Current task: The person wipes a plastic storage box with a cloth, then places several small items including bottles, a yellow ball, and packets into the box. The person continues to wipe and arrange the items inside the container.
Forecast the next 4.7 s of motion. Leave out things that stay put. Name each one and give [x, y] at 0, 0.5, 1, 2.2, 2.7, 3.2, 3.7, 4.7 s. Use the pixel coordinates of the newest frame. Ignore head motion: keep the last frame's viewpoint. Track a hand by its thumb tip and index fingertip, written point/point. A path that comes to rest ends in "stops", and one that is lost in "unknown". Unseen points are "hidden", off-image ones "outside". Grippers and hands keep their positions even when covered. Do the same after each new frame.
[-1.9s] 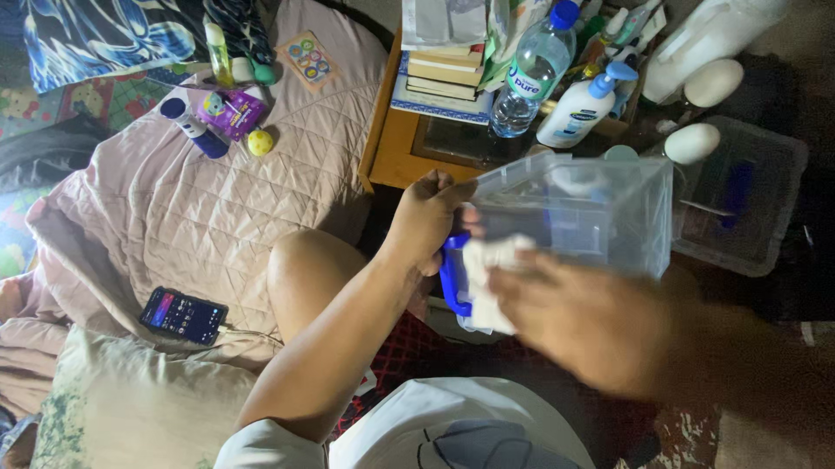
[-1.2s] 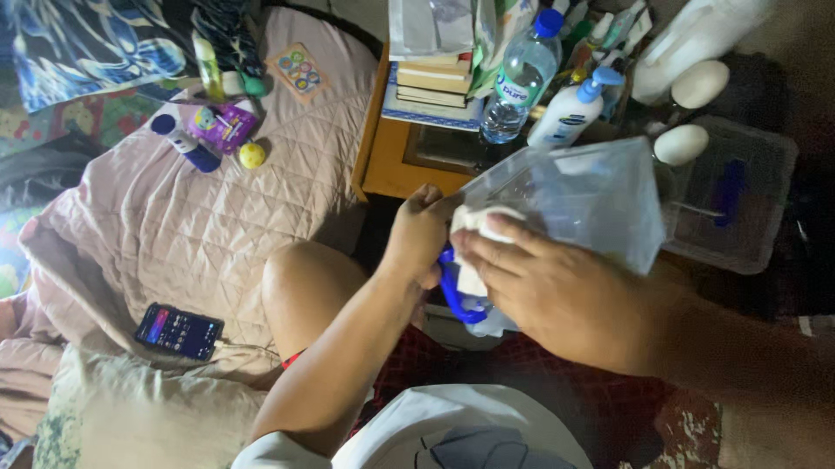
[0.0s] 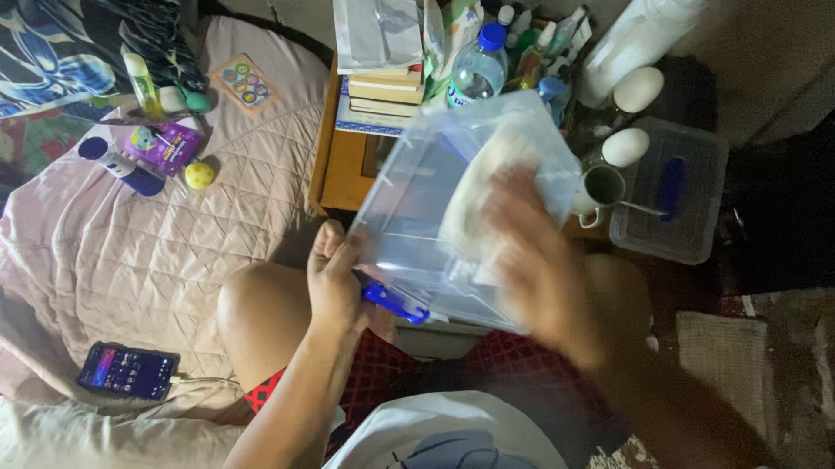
clear plastic storage box with blue latches: [459, 211] [458, 208] [469, 219] [530, 239] [500, 240] [414, 210] [439, 204] [509, 224]
white cloth: [485, 202] [525, 203] [545, 206] [643, 211] [571, 284] [511, 279] [491, 273] [624, 271]
left hand: [359, 238]/[334, 253] [363, 238]/[334, 260] [394, 265]/[360, 288] [448, 295]/[445, 228] [434, 269]/[423, 265] [343, 240]/[352, 241] [369, 269]/[383, 248] [413, 281]/[402, 270]
right hand: [500, 259]/[488, 216] [533, 215]/[528, 179] [532, 187]/[517, 177] [628, 211]/[677, 187] [573, 290]/[557, 262] [544, 233]/[528, 215] [510, 249]/[482, 237] [662, 233]/[641, 225]

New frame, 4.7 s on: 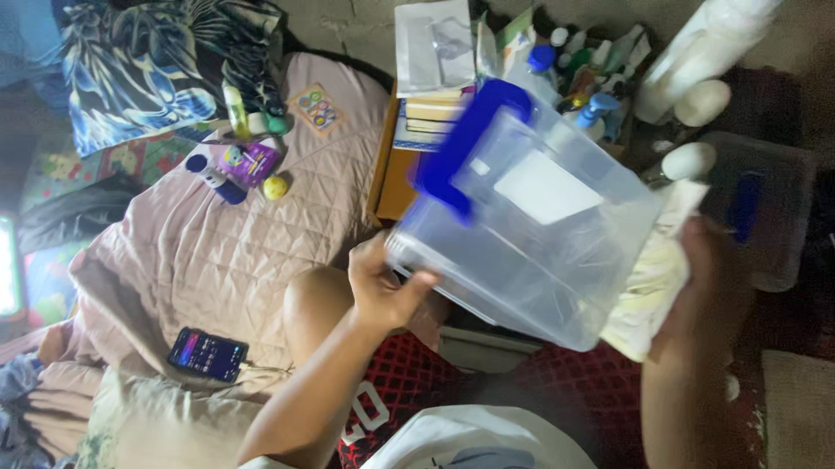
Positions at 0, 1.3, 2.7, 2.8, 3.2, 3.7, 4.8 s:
clear plastic storage box with blue latches: [524, 221] [438, 189] [436, 166] stops
white cloth: [655, 271] [546, 266] [573, 202] [569, 198] [556, 187] [557, 213] [561, 202]
water bottle with blue cap: [535, 76] [535, 76] [535, 76] [535, 76] [535, 76] [535, 76] [503, 87]
left hand: [430, 277]/[422, 267] [428, 245]/[428, 234] [447, 227]/[438, 207] [442, 231]/[438, 209] [443, 230]/[440, 210] [432, 228]/[425, 203] [446, 237]/[438, 214]
right hand: [695, 230]/[674, 222] [540, 217]/[549, 193] [569, 174]/[581, 155] [562, 174]/[569, 154] [546, 192]/[544, 165] [537, 209]/[524, 184] [503, 61]/[523, 40]

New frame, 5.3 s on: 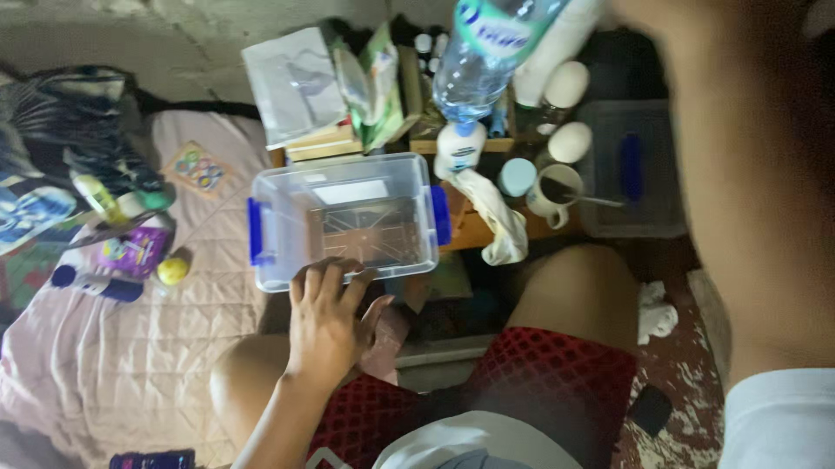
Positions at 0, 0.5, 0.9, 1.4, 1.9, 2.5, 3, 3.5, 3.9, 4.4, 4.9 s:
clear plastic storage box with blue latches: [344, 221] [362, 205] [372, 206] [362, 211] [342, 232] [333, 212] [333, 213] [328, 214] [349, 215] stops
water bottle with blue cap: [499, 95] [594, 63] [667, 38] [656, 34] [616, 71] hidden hidden hidden hidden hidden hidden
yellow bottle with white cap: [99, 199] [99, 199] [99, 199] [99, 199] [99, 199] [99, 199] [99, 199] [102, 212] [108, 213] [116, 181] [277, 201]
left hand: [389, 298]/[371, 269] [496, 267]/[498, 234] [497, 255]/[500, 222] [460, 254]/[456, 221] [381, 302]/[368, 254] [354, 281]/[355, 262] [237, 273]/[230, 260] [119, 214]/[90, 217] [119, 216]/[103, 226] [106, 196]/[101, 183] [285, 223]/[270, 196]

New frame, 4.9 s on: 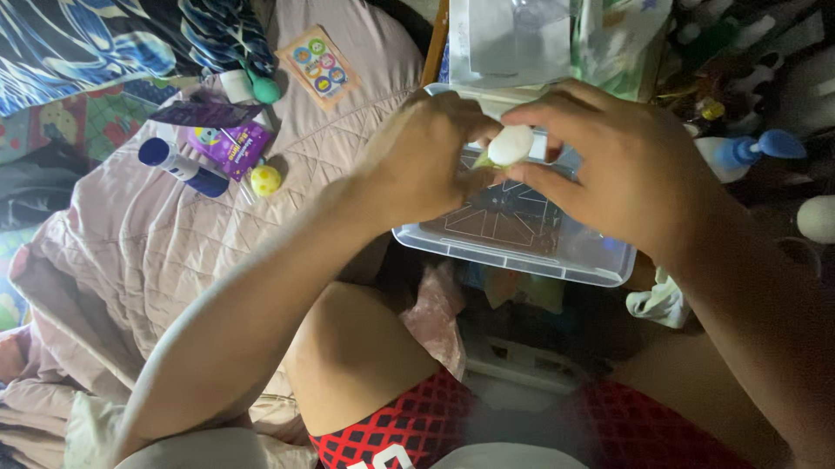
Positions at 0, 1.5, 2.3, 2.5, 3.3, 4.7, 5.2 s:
yellow bottle with white cap: [502, 149] [437, 161] [450, 147] stops
white and blue bottle with dark blue cap: [183, 167] hidden [135, 152] [247, 85] [519, 156] [474, 160] [467, 155]
purple packet with white text: [203, 115] [226, 161] [206, 160] stops
left hand: [497, 178]/[492, 136] [197, 119]/[176, 108] [172, 153]/[136, 148] [274, 136]/[226, 96] [477, 185]/[497, 116] [414, 159]/[411, 118] [255, 99]/[226, 92]
right hand: [516, 177]/[513, 121] [438, 165]/[427, 143] [464, 155]/[461, 127] [477, 151]/[474, 106] [547, 171]/[514, 128] [499, 148]/[466, 126] [474, 161]/[462, 131]

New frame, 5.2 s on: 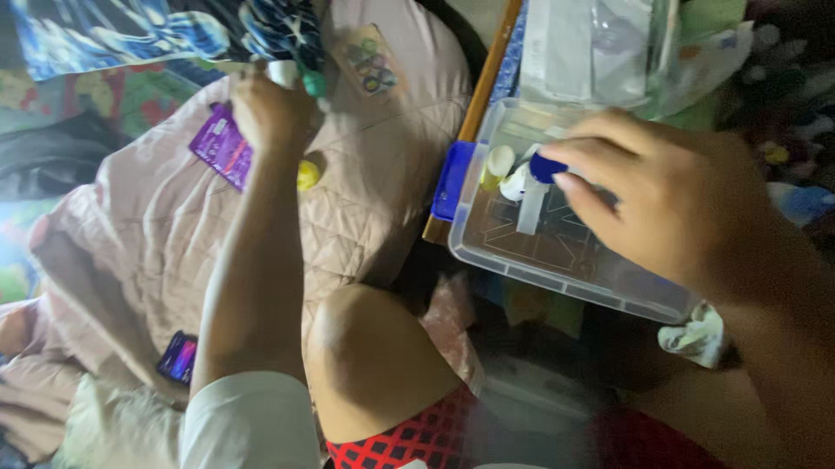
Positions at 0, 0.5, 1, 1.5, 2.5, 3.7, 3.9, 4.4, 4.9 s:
white cloth: [695, 335] [695, 335] [732, 302] outside [776, 356] [763, 378] [746, 390] [672, 266] [696, 192]
white and blue bottle with dark blue cap: [532, 173] [561, 165] stops
small white jar: [282, 73] [283, 67] [288, 36] [636, 252] [756, 375] [731, 371] [699, 328] [637, 209] [596, 192]
left hand: [297, 82]/[265, 70] [286, 80]/[271, 71] [298, 57]/[276, 36] [605, 272]/[608, 227] [746, 403]/[743, 322] [717, 400]/[725, 331] [694, 366]/[700, 303] [633, 254]/[665, 184] [602, 218]/[619, 165]
right hand: [566, 189]/[558, 157] [747, 226]/[761, 189] [728, 313]/[773, 272] outside [817, 326]/outside [780, 361]/[781, 340] [693, 360]/[717, 294] [620, 233]/[648, 192] [573, 195]/[597, 172]

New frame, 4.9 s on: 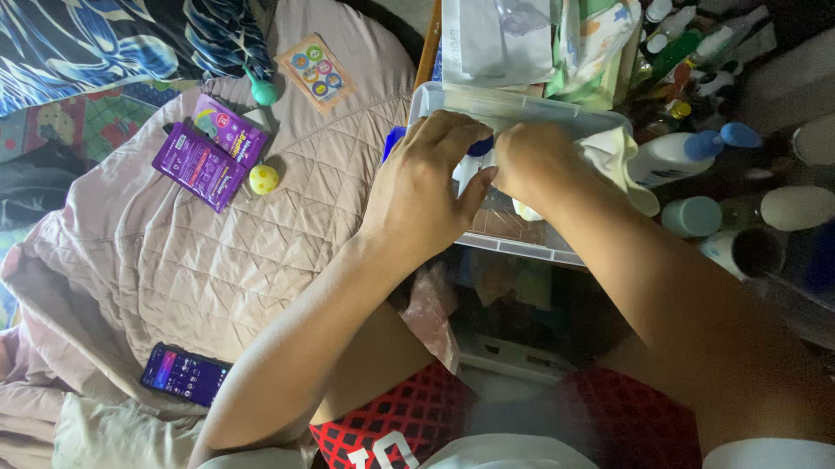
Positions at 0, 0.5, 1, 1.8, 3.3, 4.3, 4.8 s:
white cloth: [600, 163] [606, 169] [747, 286] [697, 312] [732, 317] [795, 281] [633, 346]
small white jar: [508, 170] [491, 167] [503, 166] stops
translucent orange bottle: [650, 232] [650, 232] [650, 232] [604, 229] [609, 282] [617, 307] [583, 312]
left hand: [484, 177]/[483, 131] [493, 188]/[494, 147] [636, 295]/[649, 272] [592, 248]/[591, 212] [612, 332]/[602, 283] [617, 351]/[576, 290] [617, 342]/[602, 304]
right hand: [500, 180]/[518, 157] [497, 178]/[511, 159] [789, 239]/[794, 237] [730, 277]/[724, 270] [748, 300]/[733, 287] [825, 249]/[796, 221] [595, 331]/[616, 312]

